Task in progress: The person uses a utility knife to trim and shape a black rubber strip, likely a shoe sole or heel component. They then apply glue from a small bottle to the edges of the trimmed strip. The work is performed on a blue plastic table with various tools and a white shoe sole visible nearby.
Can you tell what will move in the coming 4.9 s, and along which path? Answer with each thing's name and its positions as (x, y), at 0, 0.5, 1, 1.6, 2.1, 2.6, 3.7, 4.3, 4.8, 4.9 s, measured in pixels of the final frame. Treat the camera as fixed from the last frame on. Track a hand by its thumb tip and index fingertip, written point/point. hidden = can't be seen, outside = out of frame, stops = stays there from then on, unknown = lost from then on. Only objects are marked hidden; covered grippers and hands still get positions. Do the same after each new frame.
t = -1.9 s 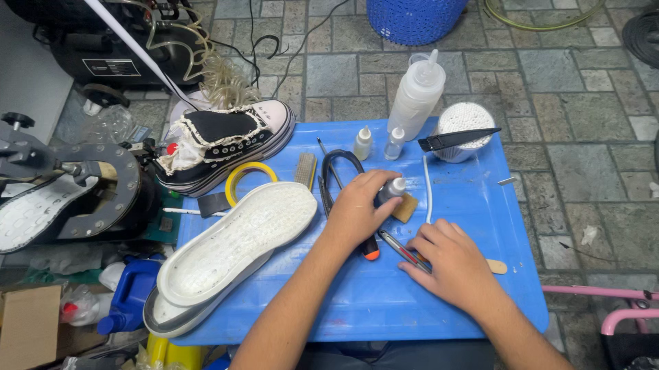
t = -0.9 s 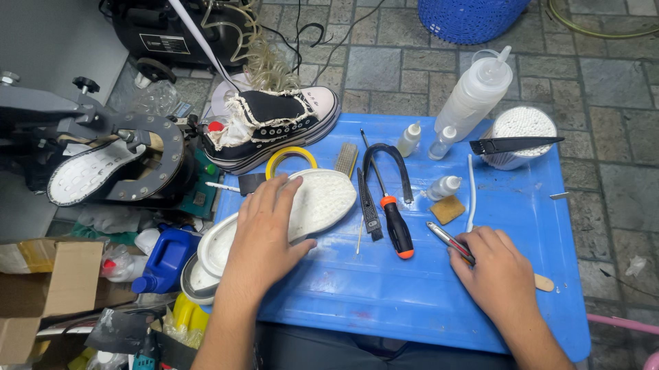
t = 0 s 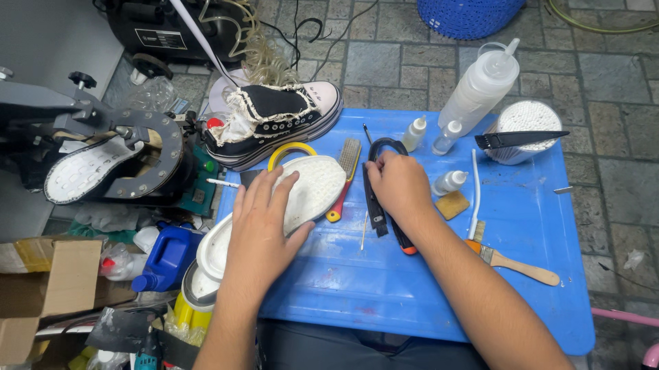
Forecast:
black rubber strip: (384, 145) (398, 212) (403, 216) (370, 269) (361, 251) (368, 238) (364, 241) (359, 237) (358, 232) (357, 231)
red and metal utility knife: (470, 258) (483, 271) (483, 271) (483, 271) (446, 233) (434, 237) (431, 217) (421, 224) (395, 227) (395, 226)
black and orange screwdriver: (402, 235) (402, 235) (402, 235) (402, 235) (402, 235) (402, 235) (399, 198) (411, 199) stops
left hand: (309, 227)/(293, 174) (396, 250)/(393, 221) (402, 278)/(406, 246) (381, 281)/(368, 250) (347, 253)/(362, 247) (351, 253)/(366, 235) (351, 249)/(365, 222) (354, 243)/(363, 225) stops
right hand: (366, 164)/(379, 168) (423, 236)/(409, 235) (432, 239)/(420, 237) (407, 287)/(392, 271) (448, 249)/(453, 233) (438, 249)/(433, 240) (414, 234)/(430, 216) (418, 235)/(426, 215) (389, 231)/(388, 213) (387, 232)/(385, 211)

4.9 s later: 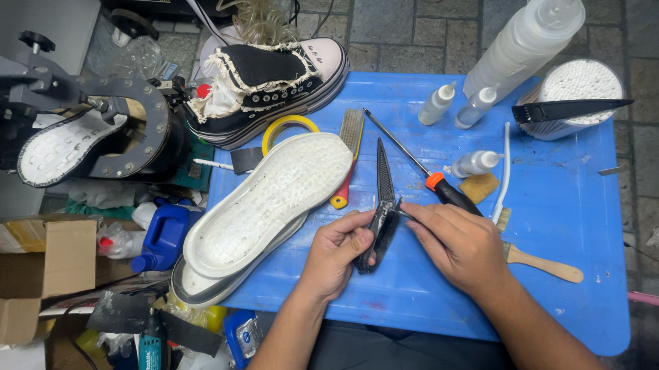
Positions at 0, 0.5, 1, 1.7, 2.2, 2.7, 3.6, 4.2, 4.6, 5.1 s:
black rubber strip: (378, 234) (382, 241) (382, 243) (382, 244) (381, 244) (381, 247) stops
red and metal utility knife: (420, 223) (413, 223) (405, 228) (407, 221) (405, 226) (401, 229) (396, 233) (395, 234) (402, 222) (396, 223)
right hand: (410, 227)/(408, 204) (412, 229)/(405, 207) (409, 234)/(402, 213) (408, 233)/(402, 209) (407, 234)/(401, 211) (404, 236)/(399, 216) (398, 243)/(392, 221) (397, 244)/(392, 222) (405, 228)/(401, 211) (404, 231)/(399, 214)

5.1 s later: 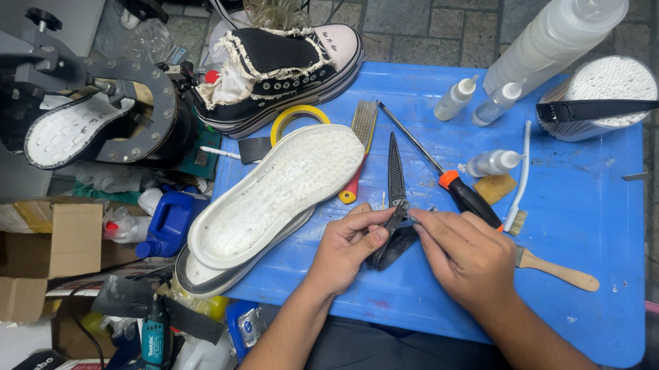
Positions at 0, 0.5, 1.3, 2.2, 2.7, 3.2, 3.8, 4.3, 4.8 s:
black rubber strip: (390, 243) (388, 251) (387, 256) stops
red and metal utility knife: (415, 220) (408, 226) (408, 228) (407, 225) (408, 224) (414, 224) (405, 225) (403, 227) (412, 223)
right hand: (420, 227)/(417, 210) (412, 237)/(410, 213) (411, 237)/(410, 213) (408, 234)/(407, 213) (406, 236)/(405, 214) (414, 230)/(413, 209) (407, 235)/(406, 212) (406, 237)/(405, 216) (411, 231)/(411, 208)

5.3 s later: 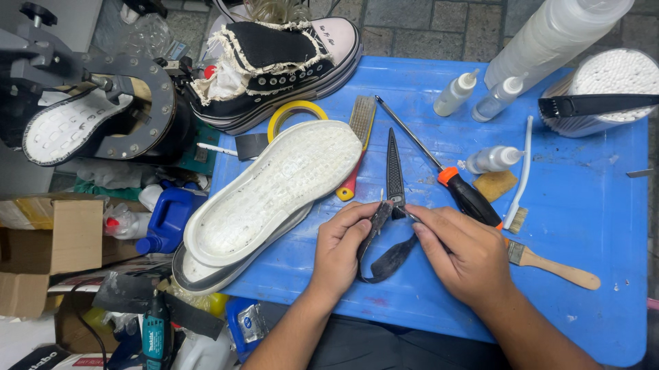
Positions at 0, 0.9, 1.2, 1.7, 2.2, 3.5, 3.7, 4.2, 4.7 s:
black rubber strip: (379, 247) (394, 226) (394, 227) (391, 222) (394, 215) (402, 211) (401, 214) (406, 214) (408, 217)
red and metal utility knife: (414, 219) (410, 225) (409, 228) (404, 235) (405, 237) (416, 227) (410, 244) (421, 224) (417, 231)
left hand: (369, 222)/(384, 205) (385, 220)/(393, 205) (386, 220)/(393, 205) (385, 212)/(387, 192) (382, 205)/(386, 188) (385, 219)/(391, 207) (384, 219)/(391, 207) (385, 221)/(393, 208) (391, 227)/(398, 213)
right hand: (416, 227)/(412, 205) (417, 234)/(413, 215) (415, 236)/(411, 217) (409, 245)/(404, 226) (409, 245)/(405, 223) (421, 236)/(417, 221) (414, 246)/(409, 231) (424, 233)/(420, 218) (422, 235)/(422, 220)

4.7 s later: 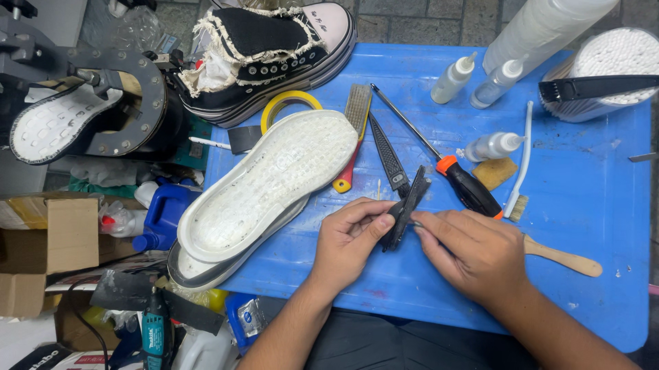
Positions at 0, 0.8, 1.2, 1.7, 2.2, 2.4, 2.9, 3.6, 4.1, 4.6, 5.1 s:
black rubber strip: (407, 210) (408, 214) (402, 211) (376, 192) (387, 209) (398, 218) (399, 221) (400, 239) (404, 233) (405, 219) (399, 212)
red and metal utility knife: (416, 224) (419, 228) (408, 244) (421, 229) (421, 240) (425, 234) (424, 249) (461, 225) (437, 229) (431, 217) (424, 210)
left hand: (390, 221)/(396, 207) (393, 220)/(401, 206) (387, 214)/(393, 200) (387, 218)/(396, 200) (380, 210)/(383, 232) (388, 212)/(395, 231) (390, 199)/(397, 219) (394, 233)/(400, 223) (402, 227)/(408, 218) (404, 209)/(410, 201) (401, 198)/(408, 191)
right hand: (421, 228)/(420, 213) (421, 239)/(420, 222) (414, 252)/(408, 235) (419, 237)/(416, 219) (421, 248)/(416, 227) (425, 243)/(420, 223) (426, 256)/(422, 239) (454, 235)/(445, 227) (438, 241)/(431, 220) (437, 226)/(431, 208) (428, 216)/(423, 200)

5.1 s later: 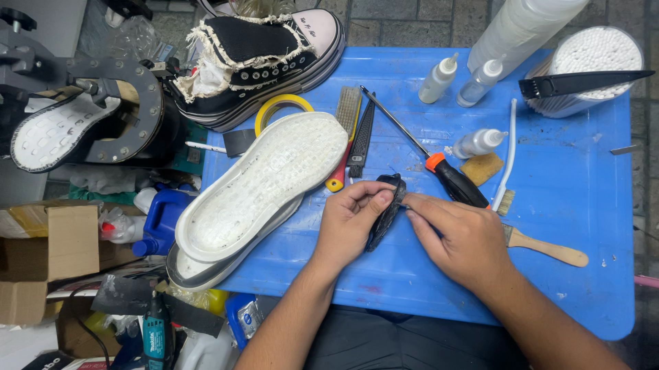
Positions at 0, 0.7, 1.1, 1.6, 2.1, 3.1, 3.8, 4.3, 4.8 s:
red and metal utility knife: (409, 209) (398, 223) (398, 218) (395, 230) (393, 222) (395, 234) (393, 244) (390, 257) (402, 250)
left hand: (387, 198)/(394, 191) (384, 193)/(392, 191) (381, 191)/(388, 192) (381, 190)/(388, 192) (374, 182)/(384, 186) (382, 188)/(387, 191) (381, 186)/(387, 190) (378, 184)/(388, 189) (373, 179)/(386, 187)
right hand: (412, 215)/(407, 199) (405, 228)/(400, 214) (405, 226)/(402, 214) (397, 236)/(393, 223) (398, 231)/(393, 215) (401, 245)/(397, 231) (399, 252)/(393, 238) (394, 263)/(388, 249) (398, 258)/(393, 244)

